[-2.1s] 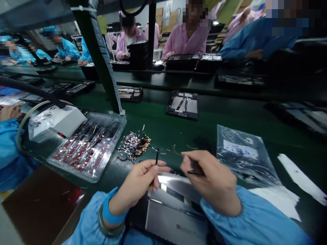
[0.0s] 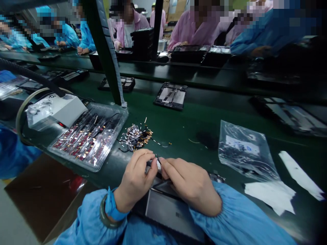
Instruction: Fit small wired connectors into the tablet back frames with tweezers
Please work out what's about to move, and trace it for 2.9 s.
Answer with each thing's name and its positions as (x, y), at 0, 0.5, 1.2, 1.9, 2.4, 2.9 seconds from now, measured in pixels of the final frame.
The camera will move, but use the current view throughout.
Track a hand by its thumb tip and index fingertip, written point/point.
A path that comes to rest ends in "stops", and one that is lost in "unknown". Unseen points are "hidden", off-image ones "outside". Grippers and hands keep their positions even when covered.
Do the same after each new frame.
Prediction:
black tweezers: (163, 182) (159, 186) (163, 187) (184, 186) (181, 185) (200, 195)
thin black wired connector: (157, 161) (156, 162) (156, 160) (168, 161) stops
left hand: (153, 161)/(157, 157) (152, 163)/(157, 161) (143, 163)/(147, 165) unknown
right hand: (164, 169)/(160, 162) (163, 170)/(159, 166) (167, 172)/(160, 170) (191, 176)/(184, 168) (189, 175)/(183, 169) (214, 188)/(198, 178)

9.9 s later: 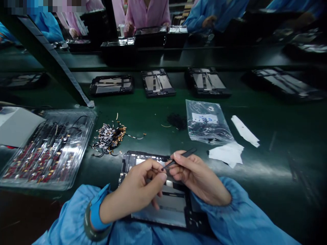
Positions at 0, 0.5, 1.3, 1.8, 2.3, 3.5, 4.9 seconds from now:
black tweezers: (181, 157) (183, 152) (185, 154) (186, 154) (190, 161) (167, 182) (172, 159)
thin black wired connector: hidden hidden hidden (70, 146) (73, 145) (148, 158) (143, 154)
left hand: (169, 176)/(165, 177) (146, 165)/(149, 166) (83, 155)/(80, 154) (68, 146)/(66, 142) (67, 147)/(71, 143) (151, 165)/(154, 165) (136, 163)/(138, 161)
right hand: (172, 155)/(170, 159) (172, 150)/(171, 154) (170, 151)/(174, 153) (170, 152)/(171, 153) (175, 156)/(166, 156) (157, 169)/(151, 170) (153, 153)/(147, 156)

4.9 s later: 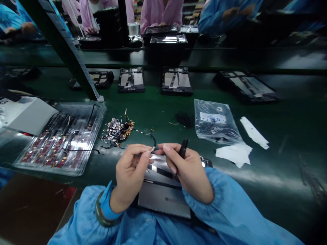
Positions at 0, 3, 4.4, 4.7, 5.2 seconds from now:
black tweezers: (182, 151) (171, 174) (182, 178) (183, 178) (201, 183)
thin black wired connector: (153, 146) (176, 156) stops
right hand: (163, 144)/(157, 148) (179, 164)/(172, 159) (191, 169)/(180, 161) (191, 169)/(180, 161) (209, 176)/(195, 165)

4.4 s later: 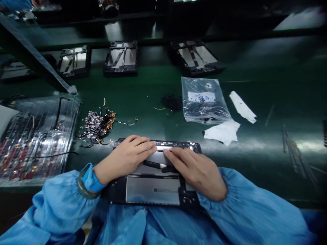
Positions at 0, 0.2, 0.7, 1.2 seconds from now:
black tweezers: (169, 169) (169, 168) (187, 171) (225, 172)
black tablet back frame with silver panel: (154, 173) (154, 173) (154, 173) (154, 161)
thin black wired connector: (160, 147) (160, 147) (160, 147) (156, 136)
left hand: (145, 154)/(157, 151) (145, 155)/(157, 150) (142, 151)/(156, 150) (142, 132)/(136, 135)
right hand: (177, 158)/(166, 151) (177, 158)/(166, 151) (196, 163)/(181, 153) (210, 164)/(198, 164)

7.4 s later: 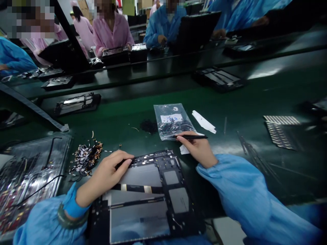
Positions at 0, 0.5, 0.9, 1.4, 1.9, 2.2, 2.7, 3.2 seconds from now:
black tweezers: (192, 137) (194, 138) (151, 148) (149, 149) (155, 153) (154, 148) (129, 162) (124, 204)
thin black wired connector: (42, 186) (42, 186) (42, 186) (42, 186) (45, 189) (63, 188) (112, 185) (119, 181)
left hand: (129, 161)/(134, 159) (130, 161)/(135, 158) (140, 173)/(139, 172) (134, 176)/(136, 167) (47, 196)/(43, 191) (33, 200)/(35, 194) (121, 186)/(130, 195) (119, 185)/(127, 192)
right hand: (178, 137)/(177, 137) (177, 138)/(177, 140) (140, 153)/(143, 154) (138, 152)/(143, 155) (139, 159)/(141, 163) (141, 153)/(143, 156) (106, 169)/(115, 174) (126, 180)/(126, 181)

